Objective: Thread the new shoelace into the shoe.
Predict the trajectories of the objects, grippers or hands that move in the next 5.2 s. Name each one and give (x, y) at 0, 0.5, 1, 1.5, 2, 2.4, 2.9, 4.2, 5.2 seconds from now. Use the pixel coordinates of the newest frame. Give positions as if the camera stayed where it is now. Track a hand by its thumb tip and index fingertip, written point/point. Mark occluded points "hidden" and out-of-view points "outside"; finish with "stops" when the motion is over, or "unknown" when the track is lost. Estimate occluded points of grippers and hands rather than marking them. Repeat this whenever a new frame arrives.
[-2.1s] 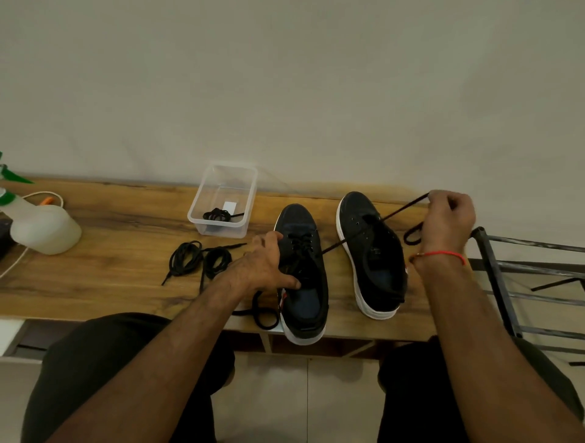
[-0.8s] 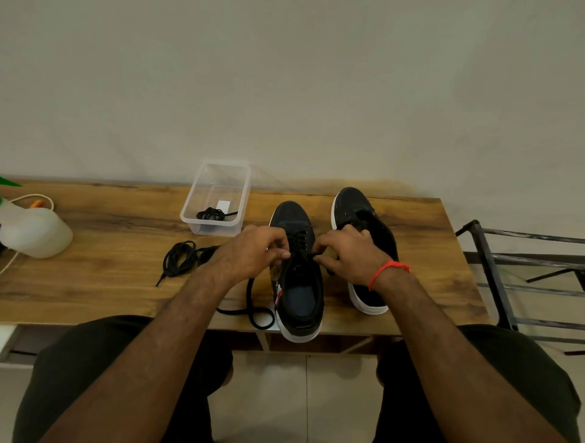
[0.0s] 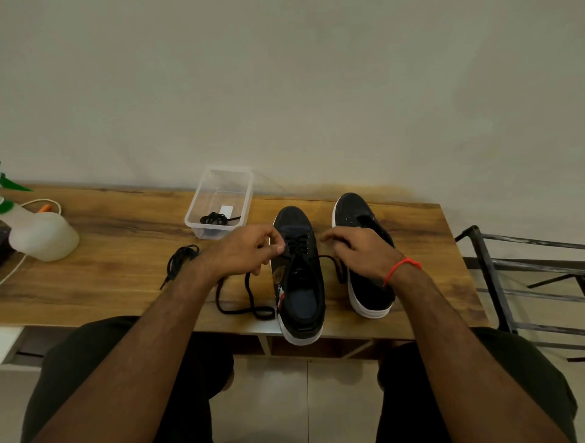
black shoelace: (292, 257) (302, 242) (312, 166) (307, 158) (326, 146) (335, 145) (340, 63) (351, 56) (317, 82)
left hand: (283, 245)/(284, 247) (258, 168)/(288, 158) outside outside outside outside outside outside outside
right hand: (333, 239)/(319, 239) (347, 146)/(338, 142) outside (299, 80)/(284, 80) outside outside outside outside outside

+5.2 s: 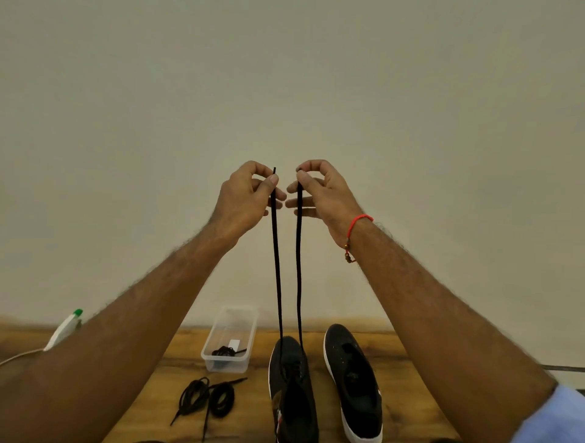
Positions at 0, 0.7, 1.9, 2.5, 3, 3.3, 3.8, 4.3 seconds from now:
black shoelace: (289, 272) (287, 383) (287, 375) (286, 356) (282, 367) (286, 367) (287, 358) (291, 359)
left hand: (273, 174)/(273, 174) (261, 359)/(262, 345) (281, 358)/(278, 383) (290, 335)/(298, 346) (290, 382)/(283, 387) (287, 369)/(288, 362) (287, 360)/(286, 353) (288, 357)/(291, 351)
right hand: (299, 175)/(296, 174) (309, 343)/(304, 335) (294, 364)/(308, 383) (286, 347)/(287, 368) (291, 353)/(289, 357) (292, 353)/(289, 357) (290, 360)/(284, 357) (297, 352)/(292, 353)

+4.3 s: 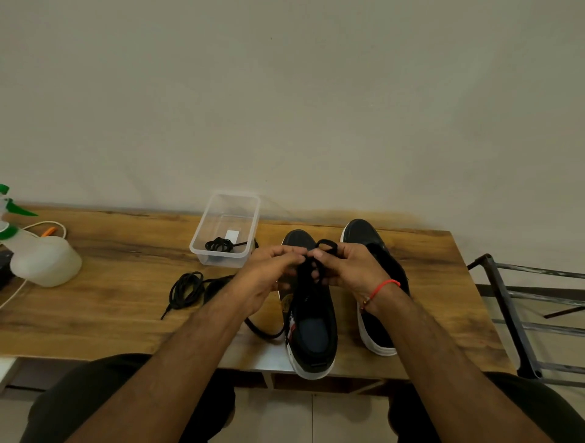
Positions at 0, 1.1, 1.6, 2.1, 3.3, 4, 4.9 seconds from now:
black shoelace: (306, 261) (299, 263) (293, 256) (299, 257) (305, 256) (302, 256) (300, 260)
black sneaker with white sole: (308, 304) (308, 304) (308, 304) (308, 304) (310, 290) (302, 291) (302, 300)
left hand: (303, 258)/(307, 251) (277, 223)/(284, 231) (249, 211)/(249, 200) (301, 261)/(295, 289) (286, 258)/(276, 263) (300, 257)/(302, 270) (278, 262)/(269, 249)
right hand: (315, 254)/(309, 254) (311, 262)/(308, 261) (320, 249)/(315, 258) (340, 228)/(310, 263) (360, 231)/(369, 229) (318, 264)/(317, 278) (324, 251)/(325, 252)

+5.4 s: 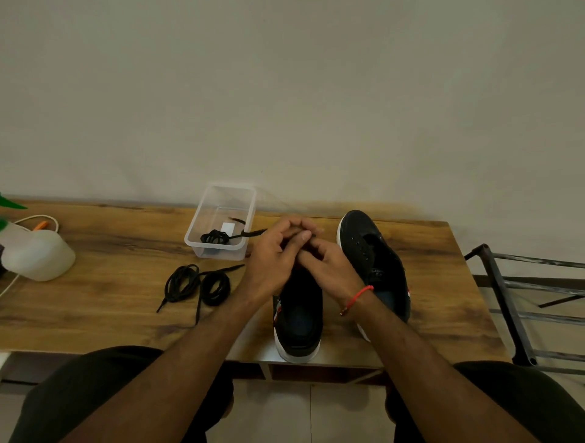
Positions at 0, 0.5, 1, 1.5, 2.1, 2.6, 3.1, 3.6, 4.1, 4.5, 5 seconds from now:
black shoelace: (288, 247) (284, 257) (294, 259) (298, 258) (296, 261) (293, 259) (294, 253) (292, 254) (295, 258) (318, 259) (312, 270)
left hand: (303, 232)/(311, 224) (289, 269)/(285, 275) (306, 264)/(297, 260) (301, 258)/(298, 258) (292, 252)/(286, 250) (293, 260)/(303, 248) (281, 245)/(279, 241) (269, 247)/(273, 242) (257, 252)/(258, 245) (277, 282)/(273, 277) (294, 226)/(303, 247)
right hand: (293, 248)/(286, 248) (307, 245)/(301, 249) (302, 248)/(299, 255) (307, 252)/(306, 250) (304, 254)/(303, 253) (307, 254)/(306, 253) (305, 254)/(304, 251) (308, 258)/(310, 258) (327, 246)/(325, 248) (393, 207)/(377, 213) (327, 229)/(327, 235)

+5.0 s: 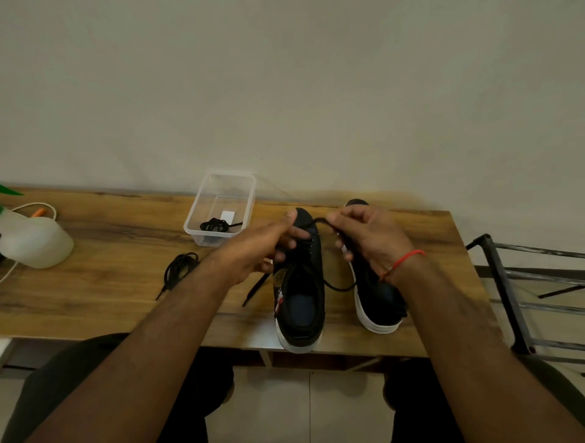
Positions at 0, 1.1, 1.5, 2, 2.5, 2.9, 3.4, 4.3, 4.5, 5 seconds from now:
black shoelace: (314, 258) (306, 259) (309, 258) (309, 259) (307, 258) (305, 258) (303, 257) stops
left hand: (295, 214)/(304, 235) (299, 253)/(290, 257) (306, 256)/(307, 259) (304, 257)/(303, 258) (304, 255)/(299, 253) (302, 258)/(297, 258) (303, 256)/(293, 249) (291, 264)/(297, 265) (284, 260)/(293, 252) (295, 263)/(298, 259)
right hand: (329, 217)/(329, 223) (328, 235)/(322, 234) (316, 247)/(310, 249) (319, 252)/(309, 253) (311, 255)/(302, 259) (310, 257)/(306, 253) (309, 253)/(302, 256) (318, 258)/(315, 254) (319, 259)/(315, 255) (320, 260)/(308, 254)

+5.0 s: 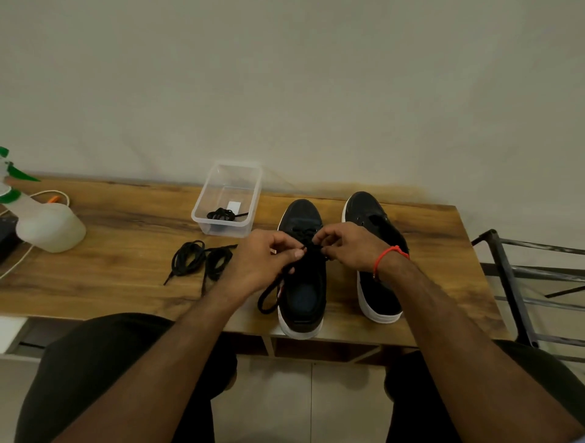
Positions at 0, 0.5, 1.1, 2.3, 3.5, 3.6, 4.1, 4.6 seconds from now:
black shoelace: (304, 249) (306, 245) (305, 245) (313, 240) (296, 245) (291, 246) (288, 247) (278, 240)
left hand: (298, 250)/(301, 247) (301, 247)/(300, 242) (300, 247)/(296, 245) (292, 248)/(297, 236) (268, 236)/(276, 268) (270, 237)/(281, 267) (268, 244)/(270, 245) (210, 215)/(220, 209)
right hand: (323, 249)/(311, 243) (314, 241)/(309, 241) (315, 245)/(307, 241) (370, 204)/(369, 203) (311, 221)/(319, 232) (299, 232)/(312, 241) (301, 243)/(309, 241) (301, 242)/(308, 241)

